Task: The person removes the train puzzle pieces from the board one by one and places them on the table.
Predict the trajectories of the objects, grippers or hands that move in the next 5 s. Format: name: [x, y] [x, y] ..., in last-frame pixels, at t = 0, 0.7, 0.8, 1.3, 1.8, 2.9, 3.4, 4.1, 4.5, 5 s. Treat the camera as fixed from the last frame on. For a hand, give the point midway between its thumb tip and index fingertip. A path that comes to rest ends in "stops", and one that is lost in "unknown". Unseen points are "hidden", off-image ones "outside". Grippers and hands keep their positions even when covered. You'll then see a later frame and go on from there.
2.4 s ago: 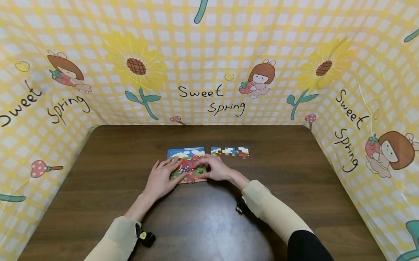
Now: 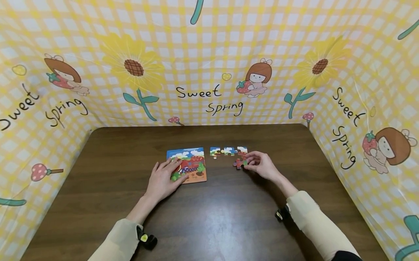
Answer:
right hand: [237, 161] [239, 163] [239, 163] [240, 164] [240, 163] [207, 152] [184, 162] [181, 165] [180, 164] [179, 162]

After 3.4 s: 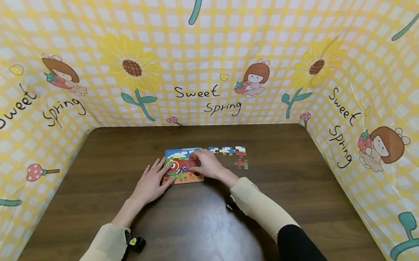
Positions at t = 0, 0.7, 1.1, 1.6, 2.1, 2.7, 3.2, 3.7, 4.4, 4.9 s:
red puzzle piece with blue wheels: [184, 167] [184, 166] [184, 164] [182, 165] [185, 165] [206, 160] [224, 163] [227, 162] stops
right hand: [183, 162] [179, 165] [178, 164] [177, 162] [180, 160] [202, 159] [219, 161] [223, 161] [225, 163] [226, 157]

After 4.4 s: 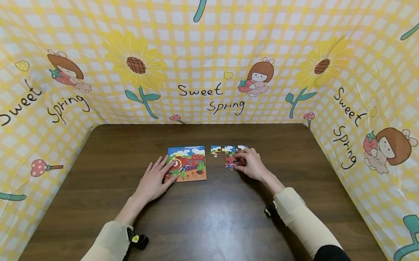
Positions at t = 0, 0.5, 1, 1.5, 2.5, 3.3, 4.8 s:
right hand: [227, 162] [228, 156] [225, 150] [207, 151] [177, 162] [174, 166] [171, 160]

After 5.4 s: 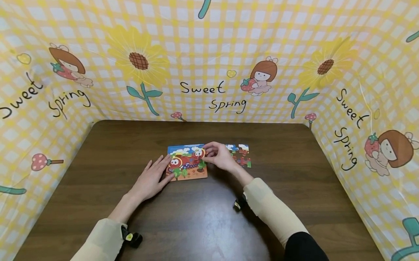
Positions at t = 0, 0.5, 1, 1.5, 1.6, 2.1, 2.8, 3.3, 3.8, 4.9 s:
train face puzzle piece: [200, 153] [217, 156] stops
right hand: [196, 153] [211, 157] [212, 158] [213, 159] [213, 158] [208, 155] [193, 169] [192, 168] [190, 167] [193, 170]

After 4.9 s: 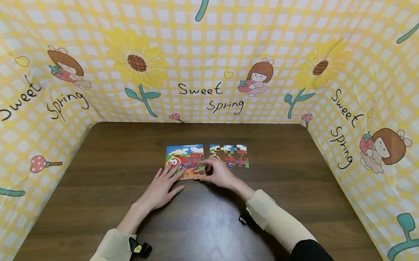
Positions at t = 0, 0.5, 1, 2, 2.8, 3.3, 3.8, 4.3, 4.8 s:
orange corner puzzle piece with tree: [200, 173] [215, 171] [232, 174] [244, 176] stops
left hand: [180, 177] [179, 177] [180, 177] [179, 177] [180, 177] [177, 178] [171, 177] stops
right hand: [192, 170] [207, 169] [225, 173] [235, 174] [238, 166] [235, 159] [206, 166] [180, 174] [179, 176]

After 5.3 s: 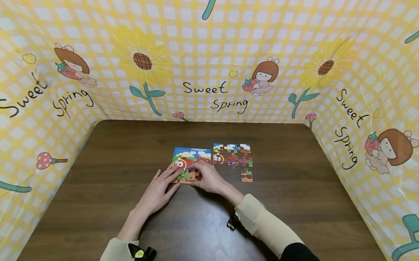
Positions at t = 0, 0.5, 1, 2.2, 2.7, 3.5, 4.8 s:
orange and green edge puzzle piece: [190, 176] [190, 176] [206, 175] [233, 175] [233, 175] hidden [233, 174]
right hand: [182, 175] [182, 174] [199, 174] [225, 175] [227, 172] [215, 160] [176, 174]

